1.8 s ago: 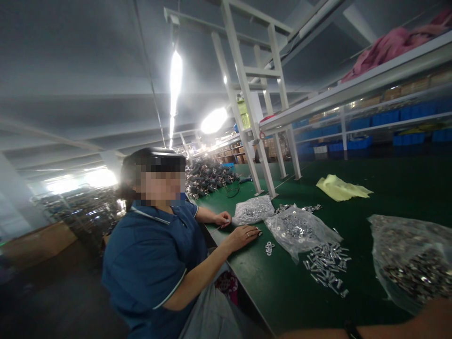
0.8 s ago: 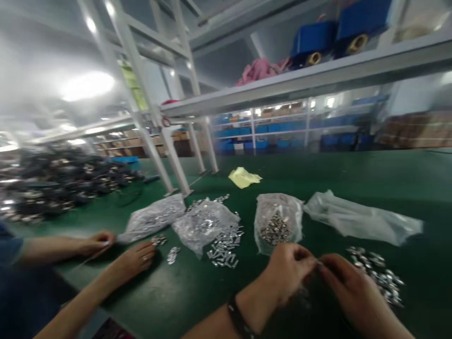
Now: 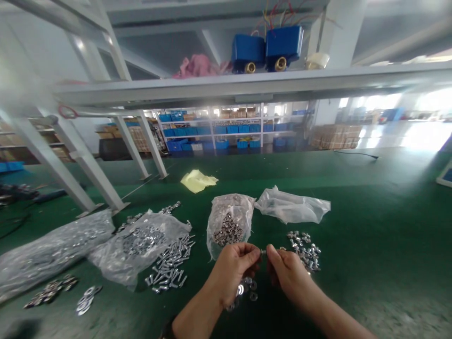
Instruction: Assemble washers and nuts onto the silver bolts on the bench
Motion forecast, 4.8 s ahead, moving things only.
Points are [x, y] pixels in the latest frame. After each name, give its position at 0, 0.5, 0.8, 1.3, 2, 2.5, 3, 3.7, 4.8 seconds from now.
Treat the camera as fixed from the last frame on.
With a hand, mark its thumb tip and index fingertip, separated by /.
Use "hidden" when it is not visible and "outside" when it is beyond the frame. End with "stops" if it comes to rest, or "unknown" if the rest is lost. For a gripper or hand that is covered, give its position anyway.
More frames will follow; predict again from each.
silver bolt: hidden hidden hidden hidden hidden [260, 258] [263, 252] [260, 256] [268, 249]
silver washer: hidden hidden hidden hidden hidden hidden hidden [257, 255] [268, 249]
left hand: [260, 252]/[261, 256] [260, 251]/[261, 257] [262, 253]/[263, 258] [248, 243]/[249, 240] [188, 238]/[191, 238] [262, 255]/[263, 256] [240, 280]/[245, 278] [258, 258]/[255, 255] [229, 232]/[230, 235]
right hand: [269, 251]/[270, 270] [267, 254]/[269, 265] [268, 253]/[271, 267] [276, 243]/[281, 263] [278, 242]/[283, 261] [265, 262]/[262, 259] [269, 255]/[266, 251] [264, 257]/[259, 254] [274, 247]/[268, 255]

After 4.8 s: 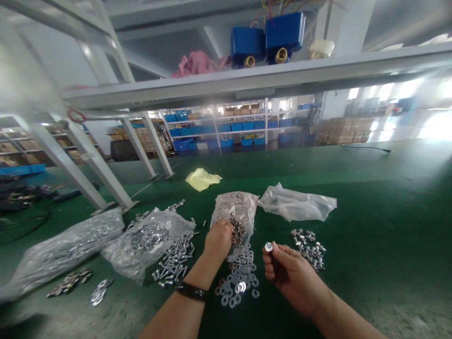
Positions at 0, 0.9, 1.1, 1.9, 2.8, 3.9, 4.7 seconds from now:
small silver nut: hidden hidden hidden [255, 240] [261, 246] stops
left hand: [232, 229]/[233, 232] [233, 235]/[235, 237] [235, 234]/[234, 239] [255, 245]/[256, 238] [260, 249]/[260, 241] [263, 253]/[262, 248] [259, 253]/[259, 249]
right hand: [274, 246]/[268, 254] [273, 248]/[268, 255] [272, 247]/[267, 256] [268, 250]/[264, 249] stops

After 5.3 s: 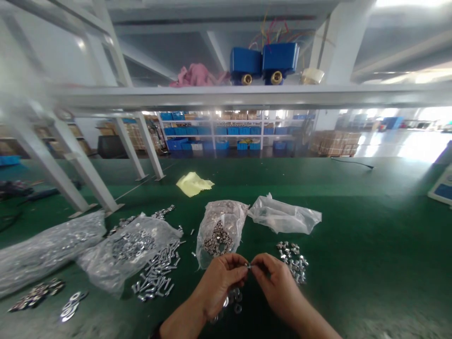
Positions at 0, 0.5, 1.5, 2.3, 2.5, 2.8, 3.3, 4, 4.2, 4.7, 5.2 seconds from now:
silver bolt: [249, 266] [254, 266] hidden hidden [270, 255] stops
left hand: [249, 272]/[248, 268] [249, 274]/[248, 268] [188, 232]/[190, 234] [211, 261]/[217, 259] [214, 259]/[215, 264] [212, 259]/[216, 260] [212, 256]/[217, 253] [228, 275]/[233, 275] [228, 273]/[232, 271] [237, 269]/[236, 276] [236, 269]/[238, 269]
right hand: [256, 268]/[255, 272] [255, 263]/[257, 279] [254, 268]/[254, 267] [244, 266]/[241, 262] [246, 271]/[241, 269] [243, 266]/[238, 264] [243, 266]/[236, 265] [246, 270]/[240, 271] [245, 268]/[241, 269] [251, 267]/[247, 266] [252, 269]/[247, 267]

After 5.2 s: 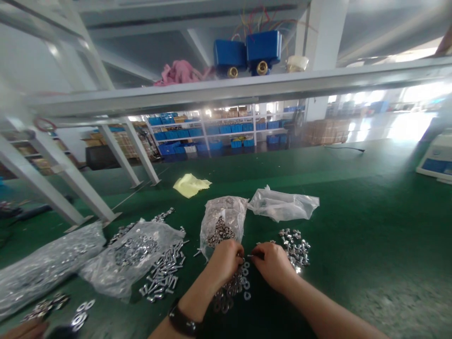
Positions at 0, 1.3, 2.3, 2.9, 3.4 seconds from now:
silver bolt: [250, 255] [245, 244] [246, 249] stops
silver washer: [244, 255] [246, 244] stops
small silver nut: hidden [238, 241] [244, 250] stops
left hand: [242, 258]/[243, 259] [237, 243]/[241, 237] [245, 252]/[246, 249] [244, 252]/[244, 247] [246, 250]/[245, 244]
right hand: [256, 257]/[252, 256] [250, 248]/[246, 247] [252, 252]/[249, 253] [250, 252]/[252, 258] [250, 252]/[251, 254]

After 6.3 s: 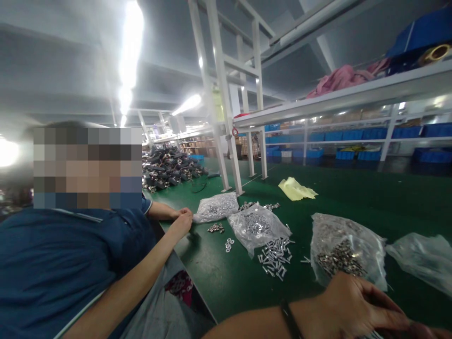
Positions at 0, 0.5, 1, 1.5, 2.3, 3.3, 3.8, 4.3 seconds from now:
silver bolt: hidden hidden hidden [308, 257] hidden [405, 317] [390, 320] [393, 323]

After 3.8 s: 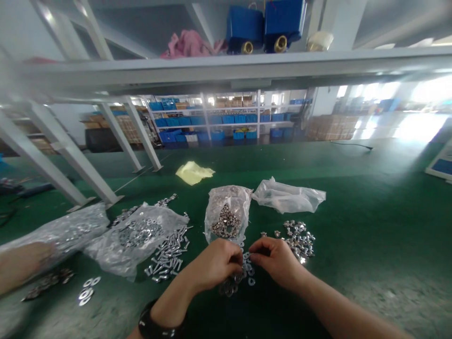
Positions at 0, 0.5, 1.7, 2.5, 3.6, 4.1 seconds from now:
silver bolt: [248, 252] [249, 253] [258, 237] [252, 243] [255, 240] [256, 241]
silver washer: hidden [247, 254] [258, 237] [251, 242] [255, 240] [256, 241]
left hand: [242, 271]/[241, 272] [245, 257]/[245, 257] [222, 226]/[223, 227] [248, 242]/[250, 235] [252, 244]/[252, 240] [251, 243]/[252, 240]
right hand: [253, 256]/[250, 253] [253, 256]/[250, 251] [264, 240]/[262, 243] [254, 249]/[254, 247] [261, 242]/[262, 249] [261, 240]/[262, 255]

